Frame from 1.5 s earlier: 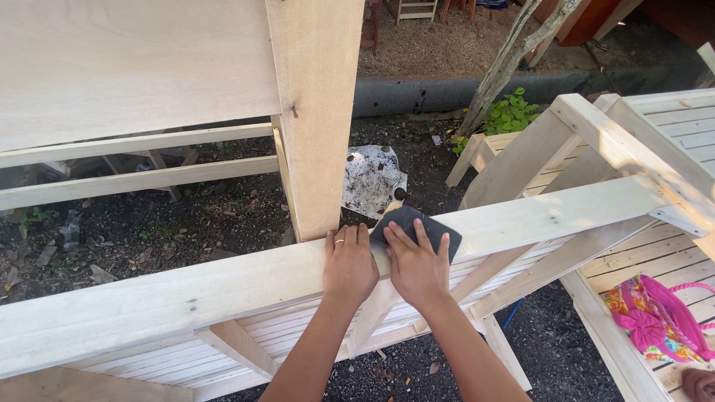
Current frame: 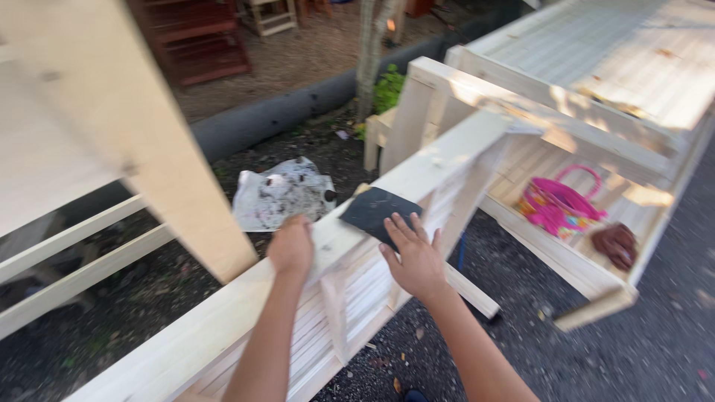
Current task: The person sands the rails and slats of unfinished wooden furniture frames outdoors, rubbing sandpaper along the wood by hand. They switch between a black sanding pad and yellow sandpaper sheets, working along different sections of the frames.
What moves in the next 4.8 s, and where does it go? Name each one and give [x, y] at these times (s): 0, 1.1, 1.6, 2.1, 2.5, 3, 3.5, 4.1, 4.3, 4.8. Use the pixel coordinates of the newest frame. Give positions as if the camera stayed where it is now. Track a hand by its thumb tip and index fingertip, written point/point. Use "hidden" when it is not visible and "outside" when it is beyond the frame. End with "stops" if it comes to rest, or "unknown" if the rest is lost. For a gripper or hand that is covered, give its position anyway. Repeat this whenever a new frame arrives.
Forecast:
worn yellow sandpaper piece: hidden [636, 112] [636, 112] [636, 112] [636, 112] [640, 116] [662, 118] [651, 121] stops
left hand: [306, 221]/[306, 223] [685, 254]/[685, 230] outside [644, 145]/[640, 131] [622, 131]/[617, 119] [603, 132]/[597, 124] [608, 128]/[602, 122] [608, 125]/[604, 121] [623, 116]/[619, 110] [621, 119]/[616, 115]
right hand: [384, 247]/[389, 220] outside outside [704, 132]/[706, 122] [652, 127]/[649, 115] [659, 114]/[660, 117] [668, 115]/[669, 118] [635, 133]/[639, 123] stops

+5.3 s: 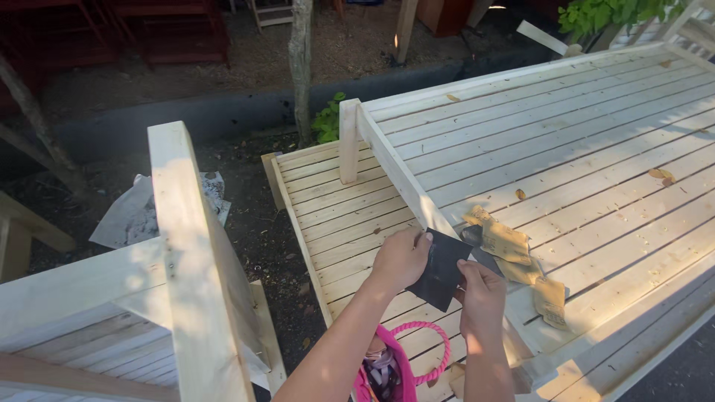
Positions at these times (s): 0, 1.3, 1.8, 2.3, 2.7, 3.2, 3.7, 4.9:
small yellow sandpaper piece with black grit: [439, 269] outside outside outside outside outside outside outside
left hand: [428, 236]/[424, 240] outside outside outside outside outside outside outside
right hand: [461, 261]/[454, 264] outside outside outside outside outside outside outside

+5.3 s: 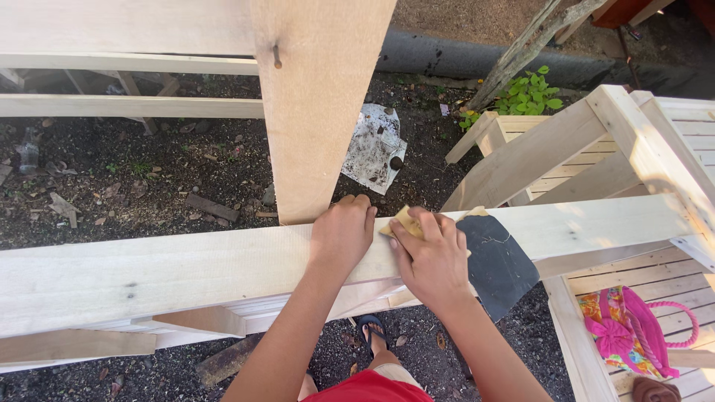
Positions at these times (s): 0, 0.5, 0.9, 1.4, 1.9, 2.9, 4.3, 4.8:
small yellow sandpaper piece with black grit: [404, 223] [427, 206] [397, 218] [396, 215] [394, 221] [396, 215] [405, 226] [403, 214]
left hand: [372, 209]/[363, 214] [371, 209]/[361, 214] [370, 208]/[361, 212] [358, 215]/[360, 209] [352, 214]/[359, 202] stops
right hand: [392, 239]/[389, 221] [413, 226]/[409, 212] [394, 240]/[387, 225] [391, 237]/[385, 226] [394, 238]/[388, 225] [393, 236]/[387, 225] [391, 240]/[388, 224] [394, 235]/[391, 223]

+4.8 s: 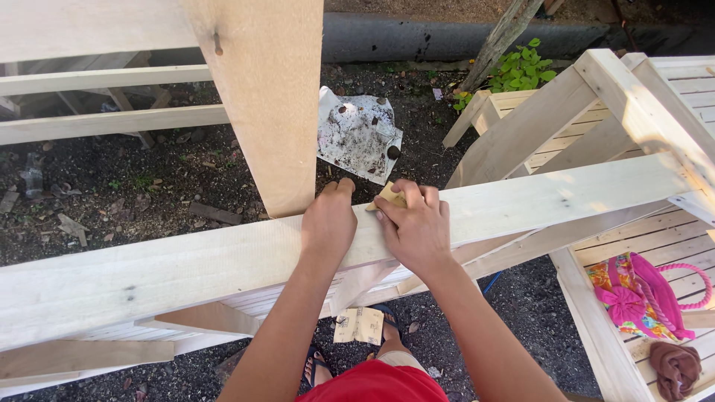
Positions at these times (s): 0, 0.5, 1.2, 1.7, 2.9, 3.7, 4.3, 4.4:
small yellow sandpaper piece with black grit: [390, 198] [393, 203] [410, 197] [427, 193] [366, 197] [401, 199] [377, 204] [380, 208]
right hand: [383, 219]/[379, 208] [385, 222]/[381, 209] [395, 211]/[393, 205] [413, 211]/[412, 204] [360, 223]/[353, 213] [388, 218]/[383, 205] [368, 224]/[365, 209] [369, 227]/[366, 211]

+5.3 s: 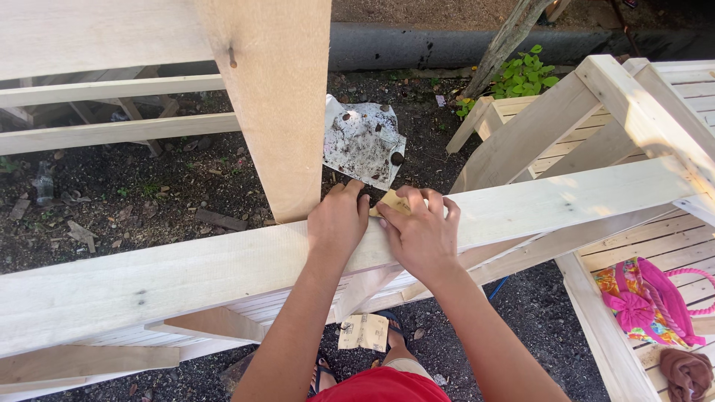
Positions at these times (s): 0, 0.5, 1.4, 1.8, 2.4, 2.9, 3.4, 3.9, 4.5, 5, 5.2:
small yellow sandpaper piece with black grit: [391, 204] [399, 213] [400, 210] [423, 203] [416, 201] [395, 212] [391, 205] [442, 180] [463, 199] [448, 200] [433, 217]
left hand: [364, 198]/[359, 191] [365, 198]/[359, 189] [365, 198]/[357, 197] [364, 198]/[358, 200] [355, 211]/[355, 192] [345, 217]/[352, 195] [343, 215]/[356, 198] [348, 215]/[356, 203] [421, 259]/[411, 219] [402, 259]/[407, 243] [377, 256]/[366, 227]
right hand: [385, 223]/[380, 210] [391, 228]/[386, 215] [390, 229]/[387, 215] [412, 225]/[412, 223] [408, 220]/[406, 212] [387, 229]/[384, 213] [388, 227]/[384, 215] [434, 194]/[429, 179] [456, 215]/[459, 196] [437, 223]/[446, 198] [419, 251]/[435, 209]

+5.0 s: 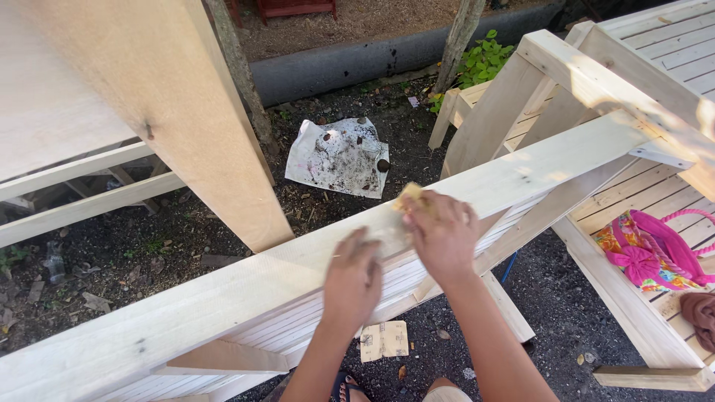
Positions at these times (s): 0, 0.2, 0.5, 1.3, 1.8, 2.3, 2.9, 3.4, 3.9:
large black sandpaper sheet with yellow back: [384, 341] [384, 341] [384, 341] [384, 341] [384, 341] [392, 338] [396, 357] [348, 351] [324, 258]
small yellow sandpaper piece with black grit: [409, 198] [398, 216] [416, 227] stops
left hand: [376, 261]/[379, 246] [354, 264]/[339, 240] [383, 296]/[353, 261] [379, 379]/[357, 357] [374, 353]/[367, 345] [402, 351]/[402, 347] [391, 387]/[398, 378] [348, 390]/[340, 365] [179, 311]/[182, 290]
right hand: [401, 222]/[405, 196] [390, 251]/[397, 209] [462, 283]/[466, 247] [437, 342]/[430, 319] [397, 354]/[388, 338] [400, 367]/[403, 332] [420, 377]/[414, 367] outside/[345, 370] [295, 305]/[285, 267]

